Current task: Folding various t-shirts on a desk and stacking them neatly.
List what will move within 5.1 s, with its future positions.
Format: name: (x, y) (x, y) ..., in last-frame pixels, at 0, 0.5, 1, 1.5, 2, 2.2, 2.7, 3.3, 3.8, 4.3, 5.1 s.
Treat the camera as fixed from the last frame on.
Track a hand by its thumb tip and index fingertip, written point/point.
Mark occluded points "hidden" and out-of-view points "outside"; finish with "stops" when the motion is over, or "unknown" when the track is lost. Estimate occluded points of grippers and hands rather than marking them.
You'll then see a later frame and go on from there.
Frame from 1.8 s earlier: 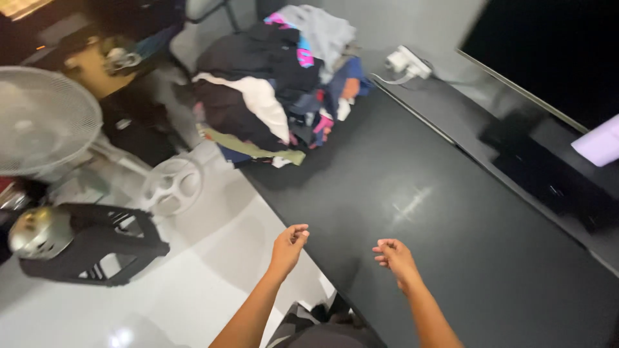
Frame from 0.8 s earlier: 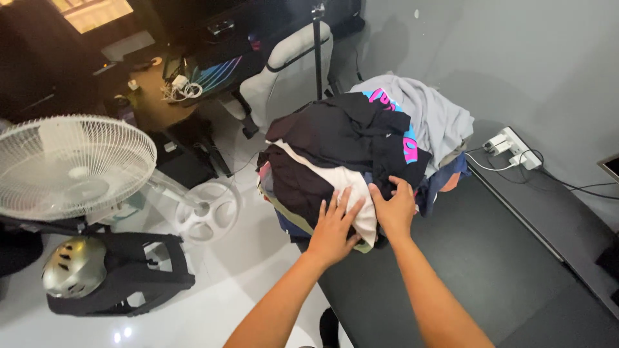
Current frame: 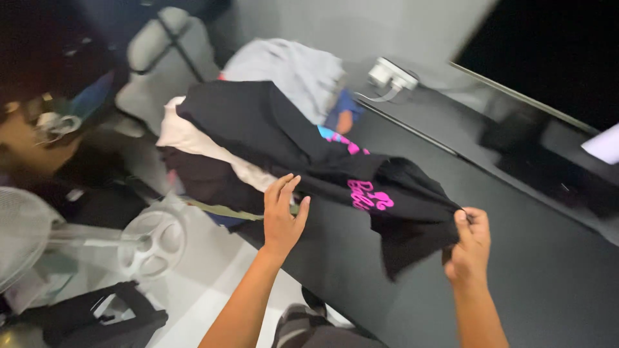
black Barbie t-shirt: (324, 164) (437, 266) (462, 272) (475, 281) (504, 299) (523, 325) (470, 319) (609, 250) (473, 225) (465, 224) (459, 246)
left hand: (307, 197)/(296, 178) (429, 270)/(431, 257) (454, 289)/(463, 282) (464, 296)/(473, 295) (540, 340)/(540, 312) (487, 323)/(505, 299) (399, 262)/(399, 248) (427, 173)/(438, 167) (368, 229)/(360, 213) (351, 217)/(344, 209) (432, 332)/(452, 325)
right hand: (461, 212)/(461, 211) outside outside (490, 330)/(504, 322) (521, 330)/(532, 328) outside outside outside (512, 323)/(522, 323) (495, 343)/(522, 346) (488, 343)/(504, 335)

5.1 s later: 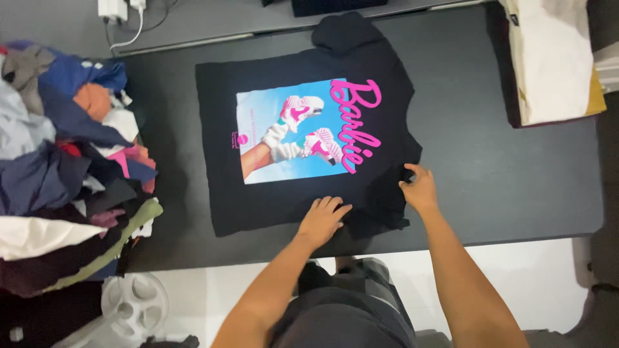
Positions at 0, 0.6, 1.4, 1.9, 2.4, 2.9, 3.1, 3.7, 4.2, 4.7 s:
black Barbie t-shirt: (308, 137) (307, 137) (315, 140) (316, 124) (314, 124) (317, 122) (312, 118) (309, 108) stops
left hand: (340, 226)/(350, 207) (287, 222)/(287, 214) (281, 191)/(279, 191) (336, 173)/(334, 167) (322, 184)/(321, 171) (257, 193)/(248, 176) (244, 203)/(237, 191) (231, 167)/(226, 148) (226, 177)/(220, 146) (230, 171)/(222, 147)
right hand: (402, 183)/(409, 166) (402, 229)/(394, 207) (413, 184)/(416, 176) (418, 151)/(427, 144) (421, 161)/(428, 154) (334, 161)/(334, 144) (338, 153)/(339, 146) (344, 138)/(343, 135) (346, 130)/(343, 131) (367, 134)/(372, 126)

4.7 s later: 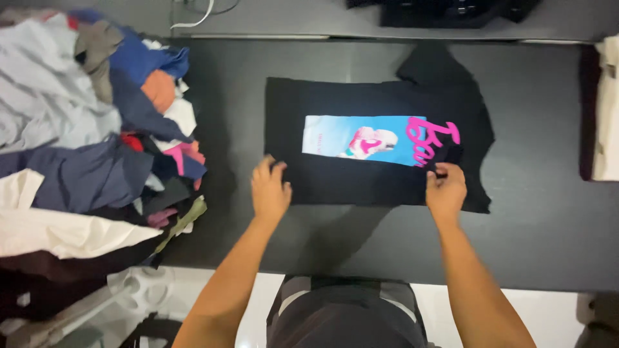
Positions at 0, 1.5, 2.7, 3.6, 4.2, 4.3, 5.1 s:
black Barbie t-shirt: (377, 140) (389, 152) (374, 149) (375, 143) (377, 149) (379, 149) (375, 158)
left hand: (284, 186)/(281, 162) (411, 193)/(414, 166) (287, 176)/(278, 164) (308, 205)/(305, 198) (305, 208)/(305, 205) (306, 211)/(304, 203) (286, 227)/(279, 225)
right hand: (429, 173)/(436, 166) (459, 201)/(472, 163) (409, 168)/(409, 163) (450, 208)/(457, 197) (484, 206)/(492, 200) (484, 210)/(492, 203) (427, 232)/(433, 212)

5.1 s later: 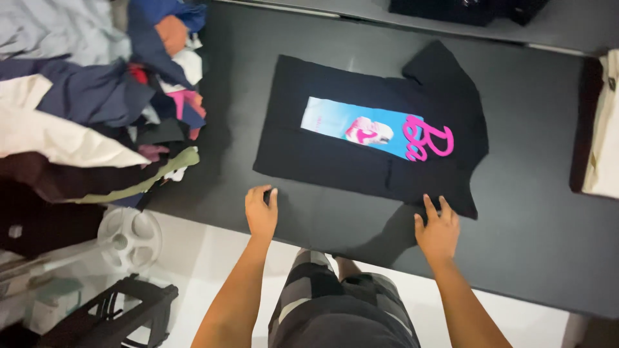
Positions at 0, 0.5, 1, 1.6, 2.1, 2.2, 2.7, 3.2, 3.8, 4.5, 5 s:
black Barbie t-shirt: (372, 133) (363, 137) (358, 153) (366, 156) (369, 151) (378, 146) (377, 146) (370, 172) (371, 175) (374, 175) (365, 174)
left hand: (275, 191)/(269, 188) (256, 173)/(252, 176) (283, 178)/(279, 167) (364, 178)/(373, 156) (361, 126)/(360, 112) (356, 103)/(354, 85) (353, 103)/(353, 98) (365, 189)/(369, 169) (407, 197)/(419, 177) (342, 170)/(340, 157) (267, 173)/(270, 165)
right hand: (417, 216)/(425, 196) (415, 217)/(422, 197) (403, 191)/(412, 168) (469, 151)/(484, 143) (472, 135)/(483, 124) (464, 114)/(482, 102) (469, 110)/(474, 111) (459, 200)/(466, 198) (454, 206)/(453, 193) (402, 196)/(411, 170) (312, 158)/(321, 135)

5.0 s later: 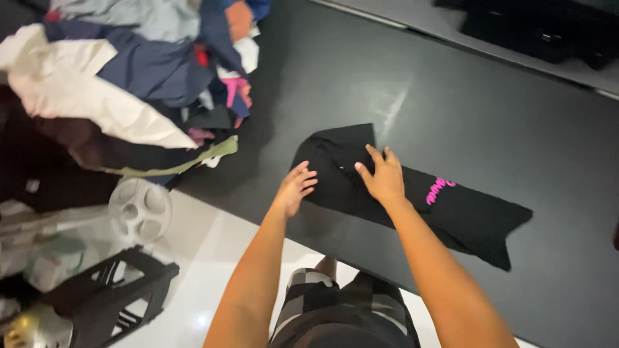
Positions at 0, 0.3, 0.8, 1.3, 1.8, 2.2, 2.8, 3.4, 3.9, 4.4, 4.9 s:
black Barbie t-shirt: (406, 193) (396, 198) (400, 198) (403, 198) (398, 197) (400, 196) (421, 204) (457, 227) (439, 224) (459, 225) (453, 224)
left hand: (305, 171)/(307, 163) (293, 165)/(304, 163) (312, 164)/(304, 157) (306, 170)/(309, 137) (300, 169)/(302, 137) (300, 174)/(283, 167) (352, 186)/(358, 147) (472, 241)/(494, 217) (431, 190)/(430, 175) (455, 207)/(456, 185) (436, 211)/(430, 182)
right hand: (357, 166)/(370, 145) (327, 163)/(336, 142) (335, 207)/(346, 188) (345, 203)/(351, 190) (343, 204)/(347, 200) (341, 208)/(345, 195) (394, 197)/(383, 191) (495, 236)/(490, 226) (486, 226)/(485, 223) (509, 232)/(529, 226) (478, 230)/(512, 213)

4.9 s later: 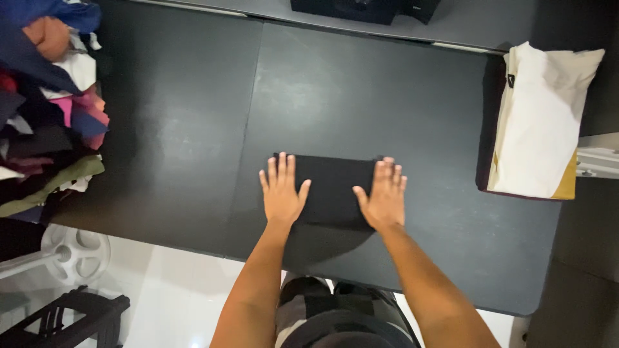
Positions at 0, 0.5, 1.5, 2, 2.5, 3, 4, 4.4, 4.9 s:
black Barbie t-shirt: (329, 190) (329, 186) (578, 256) outside (574, 137) (587, 141) (512, 236) (524, 237) (534, 248)
left hand: (309, 182)/(293, 157) (288, 196)/(275, 199) (482, 205)/(525, 220) outside/(614, 109) (542, 133)/(530, 104) (598, 179)/(618, 143) (491, 206)/(475, 171) (503, 203)/(483, 166) (510, 145)/(511, 112)
right hand: (355, 188)/(381, 161) (349, 215)/(376, 192) (580, 274)/(570, 248) outside (568, 194)/(559, 204) (559, 200)/(552, 206) (514, 287)/(507, 292) (529, 287)/(541, 299) (549, 180)/(574, 158)

